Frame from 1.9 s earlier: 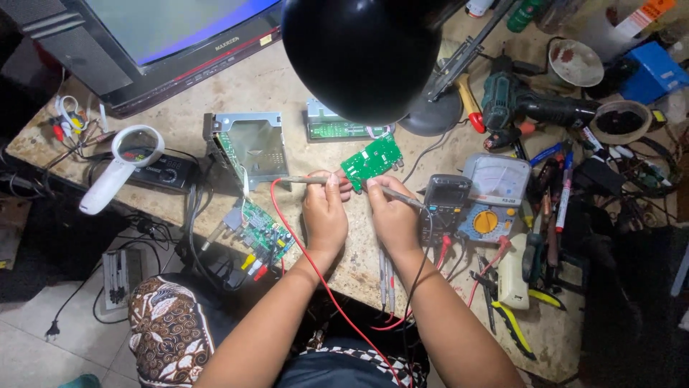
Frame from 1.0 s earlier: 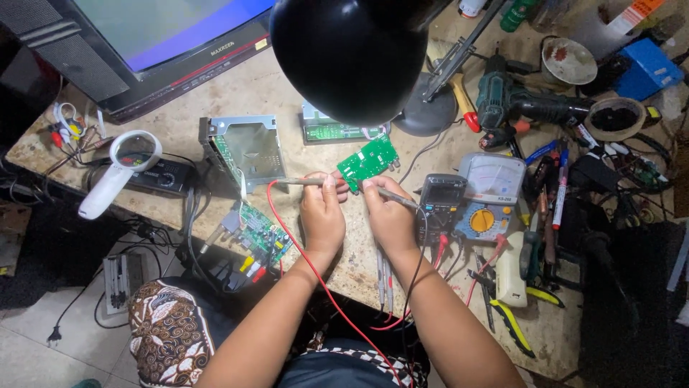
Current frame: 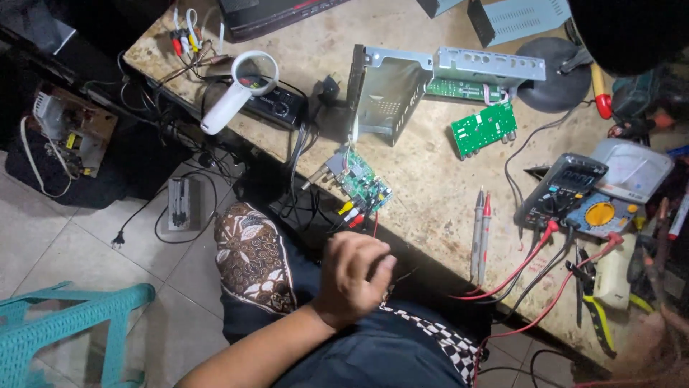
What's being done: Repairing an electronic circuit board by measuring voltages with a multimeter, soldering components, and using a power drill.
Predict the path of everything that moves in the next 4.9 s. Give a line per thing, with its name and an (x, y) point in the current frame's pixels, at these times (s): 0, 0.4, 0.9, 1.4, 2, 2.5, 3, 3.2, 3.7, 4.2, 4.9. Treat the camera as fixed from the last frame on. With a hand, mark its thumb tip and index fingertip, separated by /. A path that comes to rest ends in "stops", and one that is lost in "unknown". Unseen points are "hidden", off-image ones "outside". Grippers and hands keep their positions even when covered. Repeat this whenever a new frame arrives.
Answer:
worn brownish test probe with red lead: (567, 277) (612, 301) hidden hidden hidden (598, 255) stops
worn brownish test probe with black lead: (588, 290) (617, 311) hidden hidden hidden (604, 259) stops
metal set-top box chassis with black front: (388, 93) (388, 93) (388, 93) (377, 81) (382, 80) (373, 80) stops
tuner circuit board with RCA plugs: (361, 181) (361, 181) (361, 181) (368, 175) (378, 173) stops
black digital multimeter: (560, 192) (560, 192) (560, 192) (560, 192) (560, 192) (560, 192) (536, 186) (542, 188) stops
grey test probe with red tip: (484, 235) (484, 235) (484, 235) (484, 235) (484, 235) (484, 235) (484, 235) (484, 235) (482, 230) (440, 267) (467, 220)
grey test probe with black tip: (477, 233) (477, 233) (477, 233) (477, 233) (477, 233) (477, 233) (477, 233) (477, 233) (474, 228) (426, 260) (312, 200)
left hand: (391, 258)/(386, 248) (344, 226)/(336, 218) (348, 224)/(345, 223) (363, 226)/(357, 224) (379, 232)/(368, 208) (305, 244)/(296, 230) (385, 292)/(386, 280) (439, 297)/(436, 277) (451, 294)/(450, 284) (437, 316)/(450, 281) (321, 201)/(324, 190)
right hand: (655, 309)/(636, 314) (617, 287)/(617, 271) (568, 232)/(576, 206) (396, 107)/(396, 95) (394, 100)/(391, 93) (470, 234)/(472, 210) (564, 161)/(594, 169) (562, 179)/(614, 166) (456, 256)/(472, 240) (447, 321)/(456, 297) (471, 218)/(465, 215)

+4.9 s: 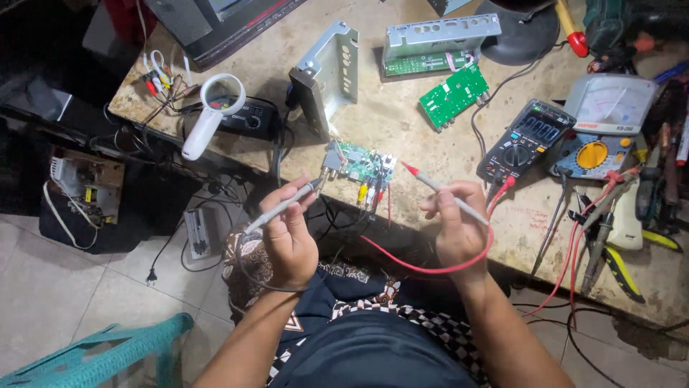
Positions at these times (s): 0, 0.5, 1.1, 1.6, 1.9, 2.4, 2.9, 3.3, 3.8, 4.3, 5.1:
grey test probe with red tip: (444, 194) (444, 186) (437, 186) (435, 186) (432, 189) (431, 190) (420, 192) (402, 179) (410, 175) (412, 178) (417, 174)
grey test probe with black tip: (284, 205) (312, 201) (319, 196) (319, 196) (319, 194) (324, 192) (356, 188) (396, 175) (402, 172) (409, 176) (411, 171)
black power plug: (292, 98) (292, 98) (292, 98) (292, 98) (292, 98) (292, 98) (292, 98) (292, 98) (292, 98) (225, 139) (97, 216)
left hand: (291, 205)/(294, 194) (334, 189)/(333, 183) (341, 185)/(341, 182) (341, 184)/(341, 180) (343, 184)/(342, 178) (346, 182)/(346, 176) (361, 186)/(363, 173) (373, 179)/(377, 170) (353, 174)/(349, 161) (290, 104)/(290, 117) (96, 235)/(81, 225)
right hand: (446, 192)/(441, 189) (438, 178)/(431, 173) (430, 181)/(424, 176) (426, 180)/(419, 176) (421, 181)/(416, 179) (418, 183)/(413, 180) (401, 189)/(395, 179) (388, 189)/(382, 167) (384, 189)/(383, 173) (389, 191)/(382, 180) (391, 187)/(382, 177)

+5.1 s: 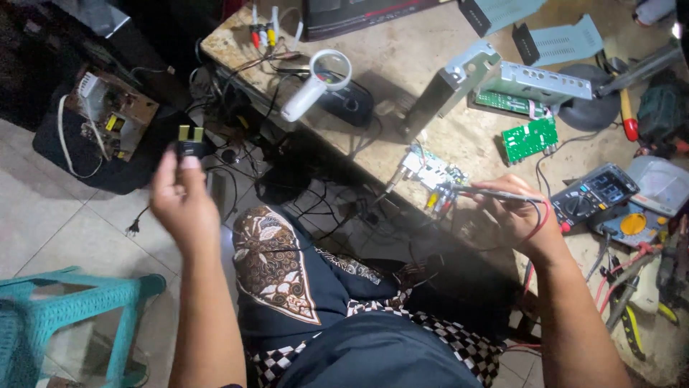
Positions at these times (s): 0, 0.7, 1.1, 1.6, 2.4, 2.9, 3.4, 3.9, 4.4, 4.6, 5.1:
grey test probe with black tip: (497, 191) (500, 194) (499, 193) (498, 194) (494, 194) (490, 192) (483, 188) (481, 184) (480, 185) (479, 184) (474, 180)
black power plug: (191, 144) (264, 133) (268, 131) (266, 129) hidden hidden hidden hidden hidden hidden hidden
left hand: (189, 162)/(174, 147) (264, 138)/(260, 132) (272, 134)/(265, 127) (281, 129)/(262, 122) (421, 193)/(425, 189) (461, 197)/(470, 182) (462, 185)/(465, 182) (461, 183)/(463, 180) (459, 185)/(464, 180) (457, 188)/(464, 177) (452, 185)/(459, 174)
right hand: (485, 199)/(475, 188) (483, 202)/(475, 191) (471, 194)/(468, 183) (472, 203)/(467, 192) (470, 198)/(467, 189) (477, 197)/(474, 189) (472, 194)/(470, 188) (467, 197)/(467, 187) (468, 195)/(471, 196) (470, 196)/(474, 198) (473, 198)/(473, 192)

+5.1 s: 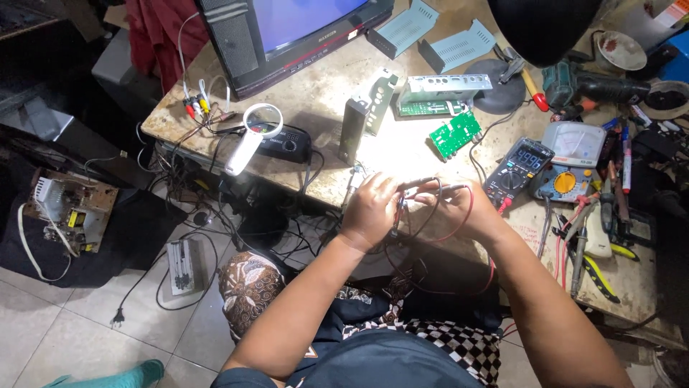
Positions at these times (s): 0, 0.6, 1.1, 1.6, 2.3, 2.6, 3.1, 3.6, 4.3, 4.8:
grey test probe with red tip: (436, 191) (435, 191) (435, 190) (435, 190) (437, 191) (435, 191) (471, 265) (550, 266) (558, 253) (557, 257)
grey test probe with black tip: (415, 184) (413, 185) (413, 184) (411, 184) (409, 182) (409, 183) (452, 274) (548, 288) (555, 244) (554, 250)
left hand: (397, 193)/(400, 182) (399, 192)/(400, 184) (399, 193)/(399, 184) (398, 192)/(397, 186) (395, 191)/(397, 181) (394, 192)/(397, 181) (427, 250)/(431, 249) (397, 286)/(389, 270) (262, 281)/(255, 276) (240, 267)/(234, 270)
right hand: (417, 200)/(417, 194) (414, 198)/(413, 191) (413, 200)/(413, 194) (416, 200)/(416, 191) (417, 199)/(417, 189) (418, 200)/(415, 190) (448, 262)/(441, 240) (541, 287)/(545, 275) (557, 253)/(550, 235) (589, 262)/(569, 239)

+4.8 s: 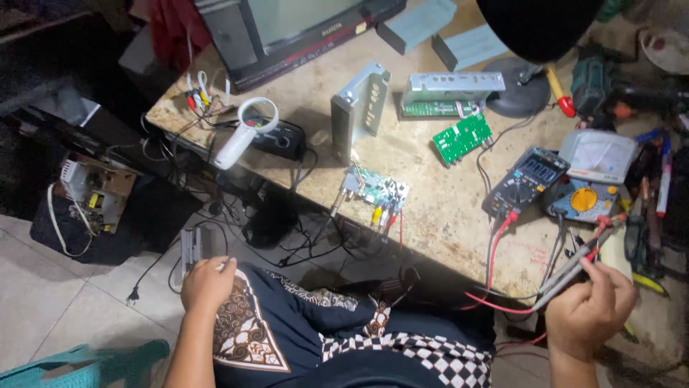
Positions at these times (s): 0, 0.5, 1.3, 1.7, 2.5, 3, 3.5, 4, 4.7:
left hand: (230, 258)/(227, 260) (236, 247)/(238, 257) (310, 294)/(295, 279) (357, 308)/(345, 307) (346, 289)/(334, 297) (357, 287)/(335, 287) (363, 287)/(339, 289) (366, 289)/(344, 293) (364, 289)/(350, 294)
right hand: (603, 289)/(582, 260) (581, 264)/(583, 261) (575, 267)/(577, 259) (573, 266)/(574, 257) (574, 261)/(576, 255) (569, 259)/(574, 254) (568, 263)/(572, 254) (572, 263)/(572, 256) (574, 270)/(575, 259)

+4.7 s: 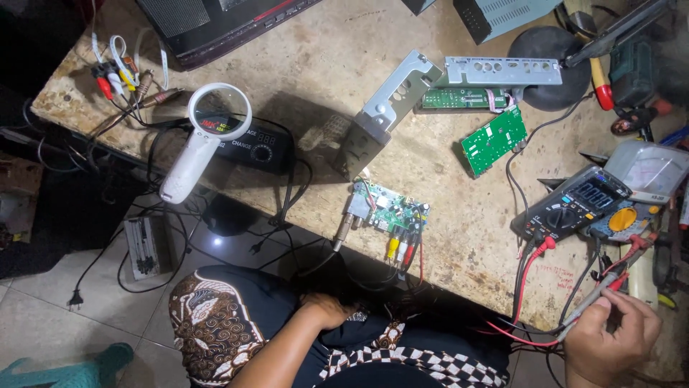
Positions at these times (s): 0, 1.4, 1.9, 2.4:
grey test probe with black tip: (588, 299) (601, 285) stops
left hand: (362, 307)/(343, 304) (350, 302)/(326, 294) (351, 307)/(332, 299) (346, 304)/(332, 298)

